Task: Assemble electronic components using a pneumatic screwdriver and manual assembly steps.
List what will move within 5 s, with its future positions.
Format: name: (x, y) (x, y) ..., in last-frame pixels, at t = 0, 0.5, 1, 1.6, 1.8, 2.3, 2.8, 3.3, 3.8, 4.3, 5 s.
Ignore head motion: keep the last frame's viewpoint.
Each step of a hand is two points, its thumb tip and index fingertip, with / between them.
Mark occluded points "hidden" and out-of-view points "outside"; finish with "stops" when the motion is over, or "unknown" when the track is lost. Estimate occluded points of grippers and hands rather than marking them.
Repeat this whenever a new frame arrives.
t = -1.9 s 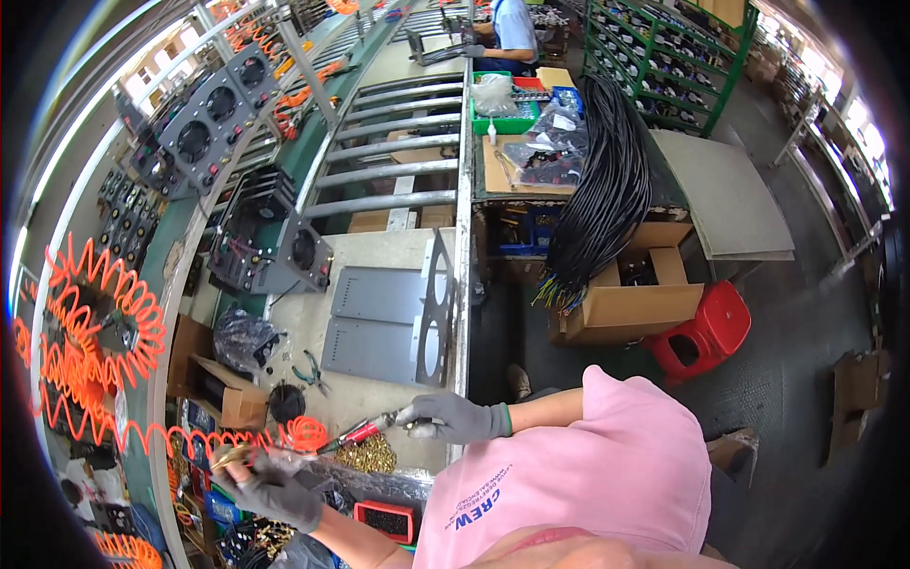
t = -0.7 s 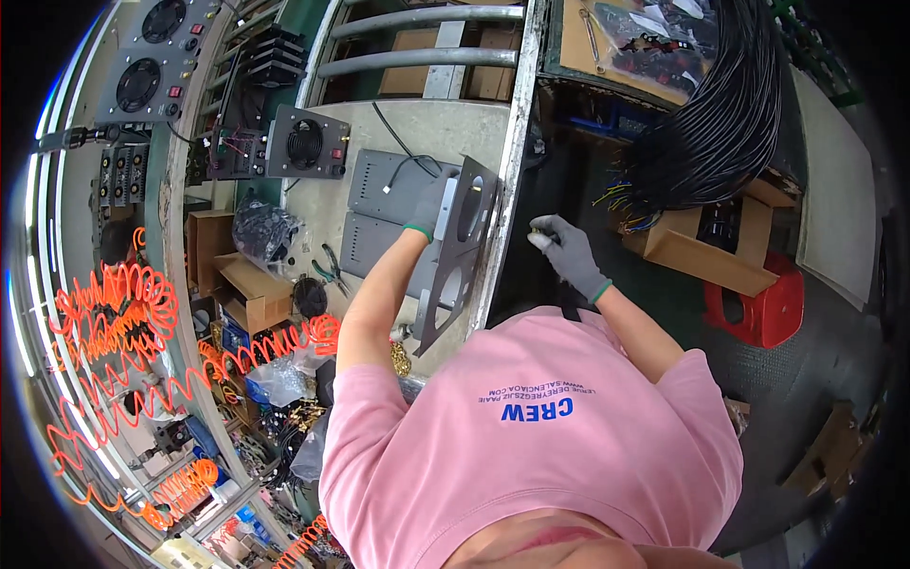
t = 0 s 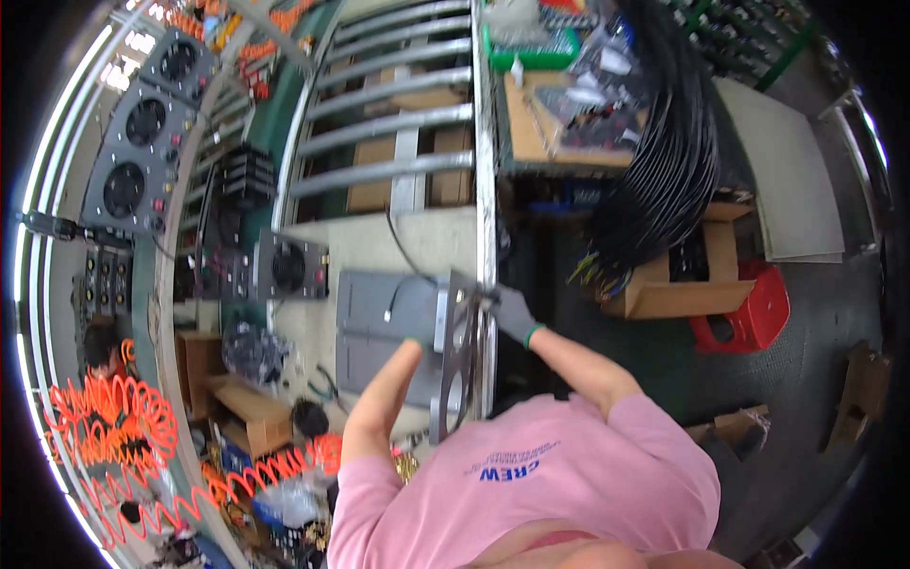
gray metal chassis with round fan cutout: (412, 306) (425, 300) (432, 297) (427, 299) (430, 299) (426, 301) (431, 298) (422, 302) (426, 298) stops
small metal socket tool: (488, 299) (496, 282) (498, 284) (489, 290) (493, 287) (492, 281) (495, 280) (494, 282) (498, 280) stops
left hand: (462, 303)/(463, 293) (482, 284)/(476, 279) (497, 300)/(491, 284) (492, 301)/(483, 278) (493, 303)/(486, 281) (489, 301)/(482, 283) (492, 298)/(490, 281) stops
right hand: (482, 302)/(484, 293) (492, 284)/(492, 277) (495, 284)/(494, 279) (487, 284)/(487, 283) (490, 285)/(491, 280) (489, 281)/(486, 285) (490, 278)/(494, 279) (490, 283)/(494, 286) (492, 280)/(493, 284) (493, 277)/(495, 280) (495, 273)/(497, 275)

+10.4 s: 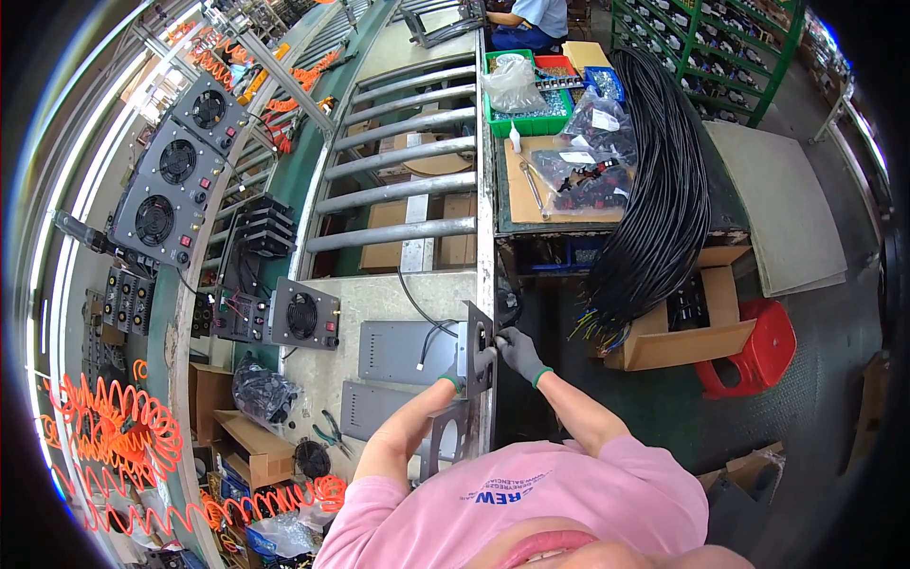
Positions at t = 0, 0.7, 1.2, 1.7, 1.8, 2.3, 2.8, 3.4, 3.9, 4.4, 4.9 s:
left hand: (493, 354)/(486, 333) (495, 353)/(490, 335) (496, 353)/(492, 334) (493, 352)/(487, 337) (493, 352)/(486, 335) (495, 359)/(486, 338) (501, 357)/(492, 340) (512, 344)/(500, 325) (507, 347)/(497, 329) (512, 346)/(498, 328) (506, 351)/(496, 334)
right hand: (497, 338)/(500, 336) (496, 331)/(498, 340) (507, 328)/(505, 325) (505, 331)/(501, 328) (506, 332)/(504, 329) (495, 339)/(498, 343) (501, 339)/(503, 340) (514, 329)/(512, 333) (527, 328)/(521, 341) (509, 345)/(510, 335) (506, 340)/(507, 343)

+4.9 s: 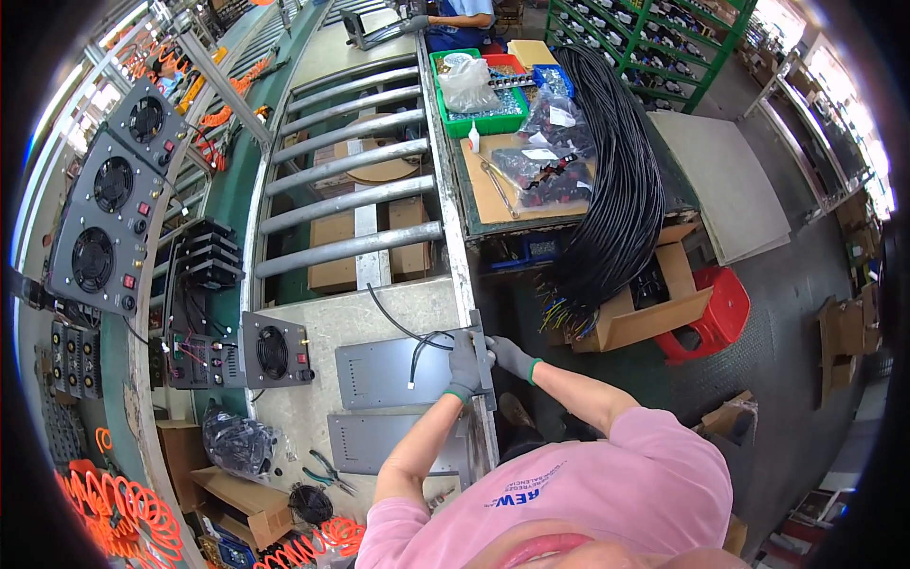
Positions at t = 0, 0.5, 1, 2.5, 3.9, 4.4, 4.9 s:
large beige board: (722, 185) (722, 185) (722, 185) (726, 216) (388, 191) (358, 204) (357, 226)
left hand: (491, 354)/(476, 339) (487, 356)/(479, 340) (359, 308)/(360, 304) (764, 229)/(753, 216) (366, 276)/(374, 264) (262, 335)/(241, 333) (232, 332)/(232, 348)
right hand: (485, 343)/(485, 346) (475, 337)/(474, 352) (703, 284)/(695, 289) (785, 291)/(785, 278) (434, 80)/(430, 76) (411, 122)/(406, 135) (350, 269)/(359, 290)

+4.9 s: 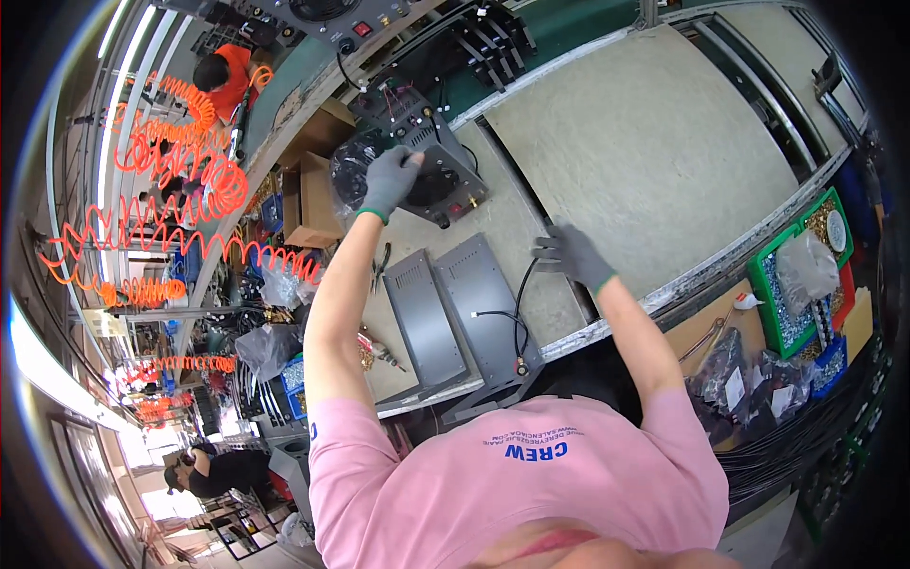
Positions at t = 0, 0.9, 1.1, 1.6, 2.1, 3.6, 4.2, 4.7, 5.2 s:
assembled chassis with fan and wiring: (424, 164) (650, 142) (652, 140) (643, 142) stops
left hand: (416, 154)/(408, 156) (595, 150)/(571, 152) (612, 161)/(600, 154) (444, 362)/(461, 318) (275, 537)/(253, 549) (522, 411)/(527, 410) (561, 425)/(567, 425) (586, 420)/(595, 415) (584, 341)/(583, 313)
right hand: (557, 220)/(547, 230) (635, 179)/(638, 171) (657, 198)/(654, 188) (635, 237)/(632, 235) (570, 388)/(572, 378) (685, 486)/(696, 500) (699, 471)/(711, 493) stops

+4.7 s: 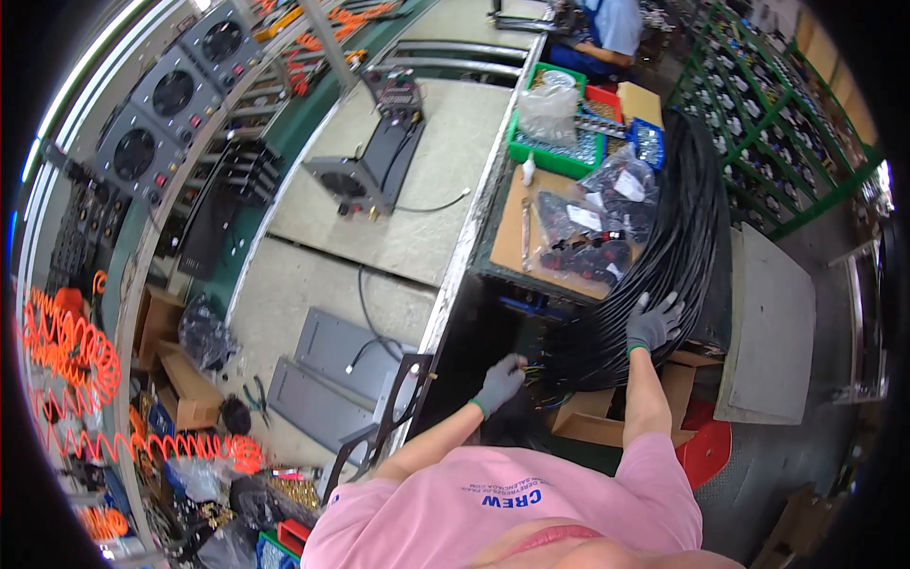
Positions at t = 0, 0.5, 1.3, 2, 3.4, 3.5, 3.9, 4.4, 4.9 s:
left hand: (518, 370)/(521, 361) (444, 310)/(427, 295) (519, 348)/(525, 343) (509, 397)/(515, 392) (517, 435)/(521, 429) (520, 434)/(524, 428) (505, 444)/(508, 438) stops
right hand: (649, 296)/(678, 294) (652, 297)/(681, 296) (651, 298)/(679, 296) (650, 297)/(679, 295) (623, 408)/(625, 404) (621, 406)/(622, 403) (611, 409)/(611, 406) stops

